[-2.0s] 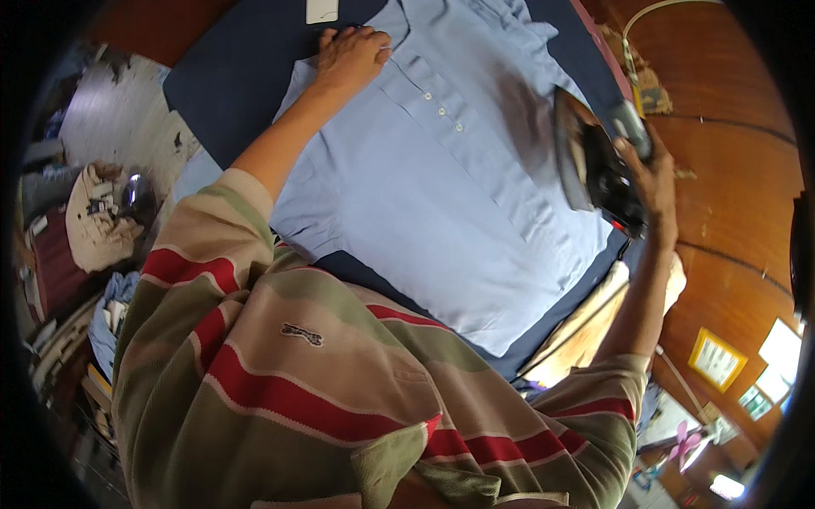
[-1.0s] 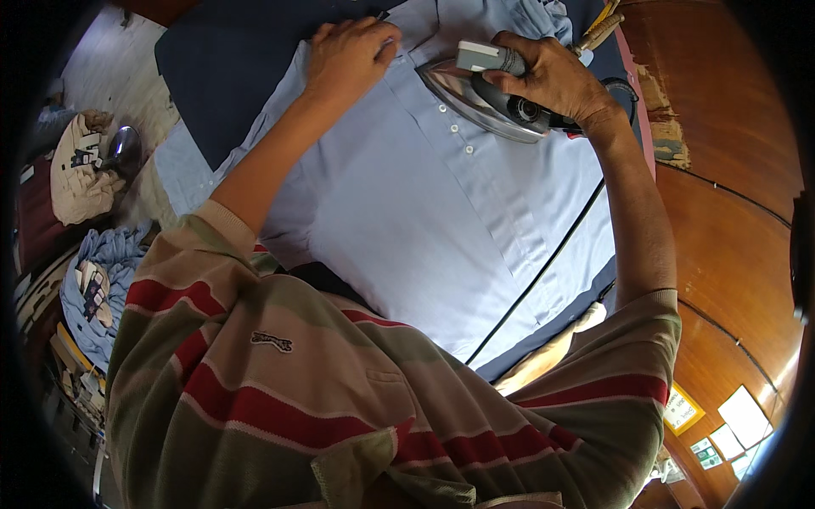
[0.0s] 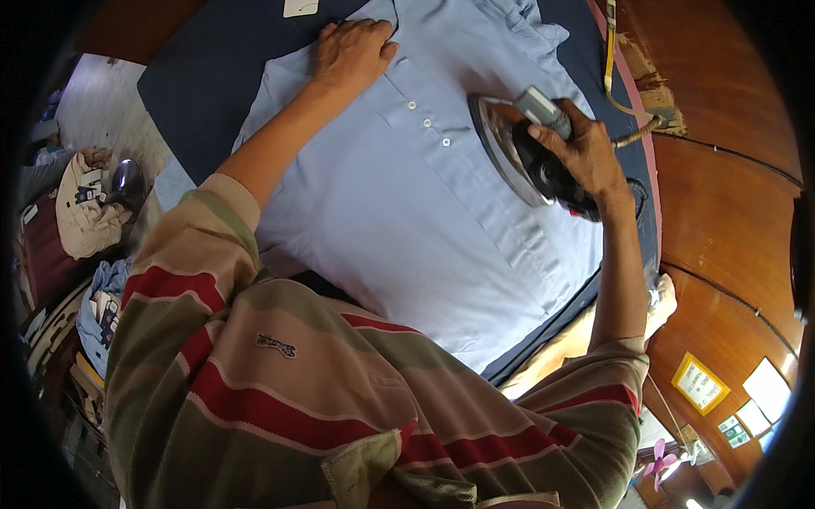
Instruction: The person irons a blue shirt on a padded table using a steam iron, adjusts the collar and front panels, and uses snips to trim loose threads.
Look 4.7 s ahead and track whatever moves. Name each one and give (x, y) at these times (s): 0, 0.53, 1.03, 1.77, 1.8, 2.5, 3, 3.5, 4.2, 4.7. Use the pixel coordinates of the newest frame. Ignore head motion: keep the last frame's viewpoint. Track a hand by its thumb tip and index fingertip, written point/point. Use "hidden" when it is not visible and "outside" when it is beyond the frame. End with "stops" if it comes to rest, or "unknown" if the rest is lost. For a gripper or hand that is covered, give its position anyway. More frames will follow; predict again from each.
steam iron: (532, 155) (491, 77) (495, 72) (482, 55) (489, 58) (578, 338) (589, 351) (613, 342) stops
light blue buttoned shirt: (420, 191) (423, 188) (423, 188) (419, 181) (419, 182) (437, 192) (437, 192) (425, 171) (425, 165) (434, 170)
left hand: (389, 44)/(379, 38) (380, 44)/(376, 38) (362, 48)/(370, 42) (350, 46)/(372, 26) (341, 47)/(362, 26) (253, 157)/(255, 137) (264, 227)/(262, 216) (347, 80)/(352, 58) (356, 81)/(364, 69) (390, 61)/(402, 38)
right hand: (531, 126)/(545, 110) (445, 62)/(459, 37) (444, 59)/(457, 35) (488, 31)/(499, 18) (494, 33)/(506, 23) (602, 315)/(621, 307) (623, 332)/(639, 339) (444, 119)/(443, 105) (381, 47)/(399, 41) (409, 60)/(405, 46)

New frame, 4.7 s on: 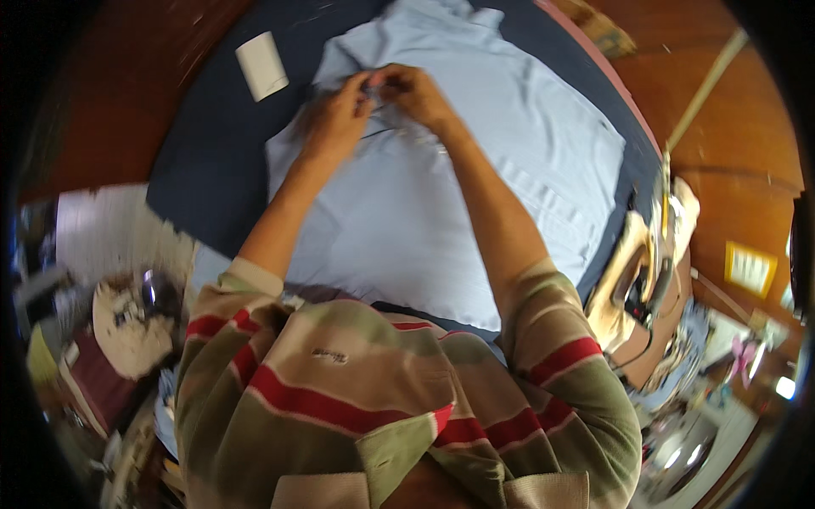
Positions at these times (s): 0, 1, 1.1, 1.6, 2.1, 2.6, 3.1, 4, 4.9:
black thread snips: (632, 200) (634, 177) (638, 171) (474, 97) (416, 76) (427, 55) (422, 78) stops
left hand: (361, 105)/(360, 81) (377, 94)/(373, 77) (383, 95)/(383, 79) (392, 97)/(392, 78) (396, 100)/(395, 82) (402, 92)/(394, 81) (404, 92)/(397, 83) stops
right hand: (375, 96)/(366, 86) (626, 175)/(629, 175) (636, 174)/(640, 173) (477, 100)/(470, 92) (403, 88)/(401, 81) (436, 69)/(426, 81) (422, 92)/(423, 87) stops

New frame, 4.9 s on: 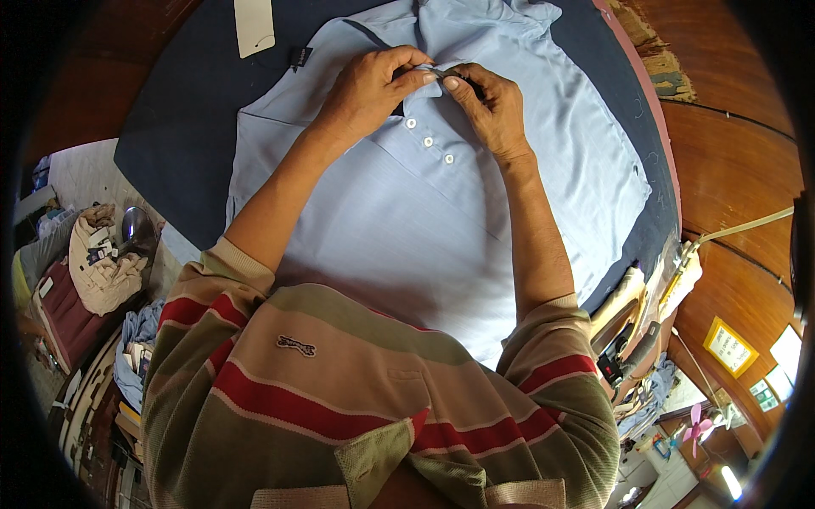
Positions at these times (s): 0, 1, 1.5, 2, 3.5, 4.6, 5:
black thread snips: (452, 76) (477, 52) (467, 37) (482, 35) (461, 78) stops
left hand: (430, 77)/(424, 70) (431, 76)/(423, 68) (428, 74)/(426, 60) (427, 74)/(438, 60) stops
right hand: (440, 80)/(444, 78) (448, 60)/(448, 49) (434, 49)/(434, 47) (461, 39)/(450, 45) (440, 78)/(450, 90) stops

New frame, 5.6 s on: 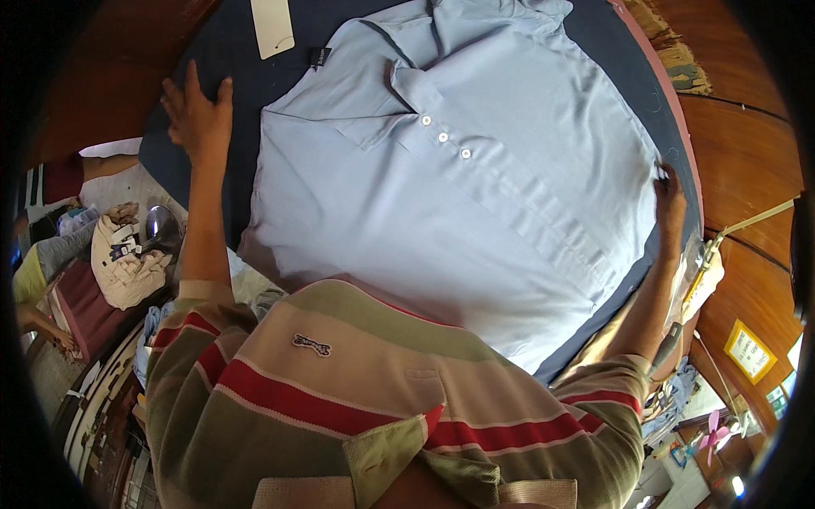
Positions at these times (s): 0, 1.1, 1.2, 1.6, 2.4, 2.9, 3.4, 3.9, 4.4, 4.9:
steam iron: (666, 349) (666, 349) (666, 349) (666, 349) (666, 349) (666, 349) (666, 349) (666, 349) (640, 344) (606, 311)
light blue buttoned shirt: (458, 191) (456, 184) (458, 180) (459, 177) (478, 177) (473, 175) (470, 169) (470, 169) (473, 166) (472, 182)
black thread snips: (662, 173) (672, 225) stops
left hand: (238, 72)/(213, 52) (275, 209)/(257, 187) (274, 220)/(257, 198) (260, 234)/(248, 214) (403, 33)/(404, 10) (381, 76)/(387, 63) (290, 221)/(277, 202) (304, 220)/(301, 202) (419, 29)/(405, 3) (393, 69)/(387, 49)
right hand: (657, 182)/(664, 166) (436, 54)/(421, 41) (406, 49)/(396, 39) (379, 65)/(356, 57) (603, 262)/(624, 251) (604, 261)/(625, 250) (588, 135)/(597, 114) (677, 280)/(696, 282) (663, 328)/(662, 328) (638, 295)/(667, 265)

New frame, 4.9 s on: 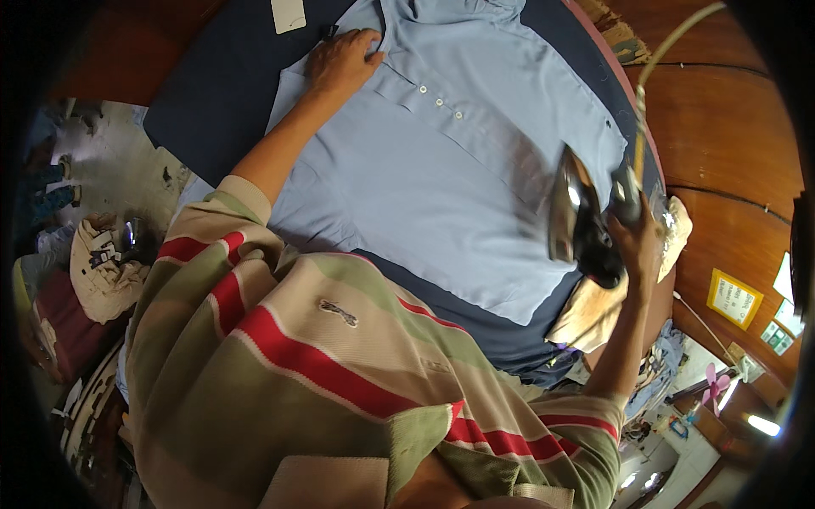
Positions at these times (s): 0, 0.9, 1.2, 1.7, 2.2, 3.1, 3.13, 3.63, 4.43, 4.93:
steam iron: (586, 219) (412, 50) (415, 48) (426, 41) (408, 46) (620, 257) (619, 270) (623, 332) hidden hidden
light blue buttoned shirt: (446, 159) (449, 172) (449, 173) (444, 169) (441, 169) (450, 176) (450, 176) (462, 184) (345, 169) (156, 309)
left hand: (382, 51)/(376, 36) (370, 62)/(367, 47) (369, 65)/(366, 52) (350, 61)/(352, 46) (334, 97)/(324, 84) (328, 241)/(330, 247) (338, 244)/(342, 253) (348, 219)/(352, 234) (232, 314)/(242, 295) (137, 390)/(133, 386)
right hand: (611, 219)/(631, 193) (435, 52)/(441, 26) (439, 49)/(446, 28) (449, 28)/(464, 8) (422, 37)/(431, 14) (631, 206)/(648, 198) (632, 226)/(649, 220) (621, 252)/(644, 243) (457, 76)/(458, 69) (171, 144)/(172, 138)

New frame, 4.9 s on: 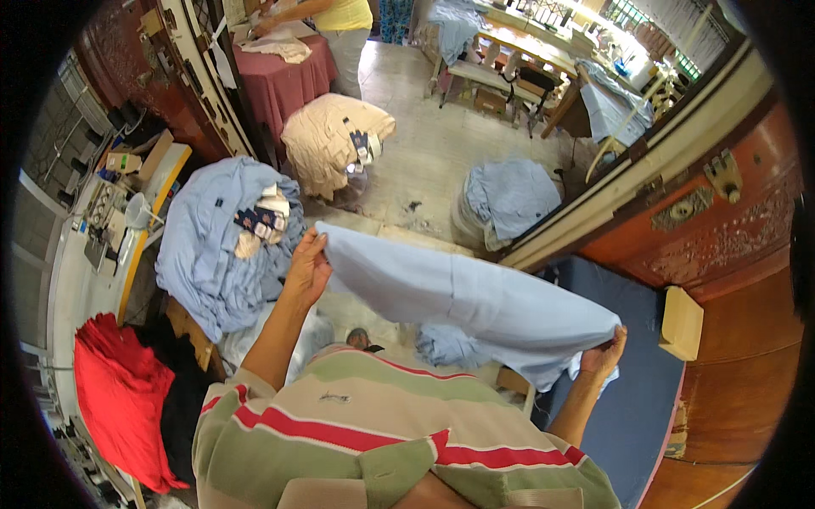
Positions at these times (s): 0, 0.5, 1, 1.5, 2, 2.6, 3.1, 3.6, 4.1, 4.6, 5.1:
light blue buttoned shirt: (465, 299) (385, 193) (433, 130) (474, 36) (472, 26) (495, 15) (461, 39) (447, 41) hidden hidden hidden
left hand: (322, 237)/(324, 230) (260, 158)/(255, 153) (348, 92)/(353, 82) outside outside outside outside (416, 50)/(416, 51) (473, 86)/(474, 89) (489, 147)/(489, 151) (474, 141)/(474, 141)
right hand: (617, 328)/(616, 325) (532, 200)/(535, 189) (530, 152)/(532, 146) (565, 43)/(571, 39) (545, 33)/(548, 31) (542, 7)/(545, 8) (444, 14)/(444, 11) (462, 54)/(465, 57) (529, 67)/(539, 73) (452, 228)/(448, 237) (451, 283)/(445, 279)

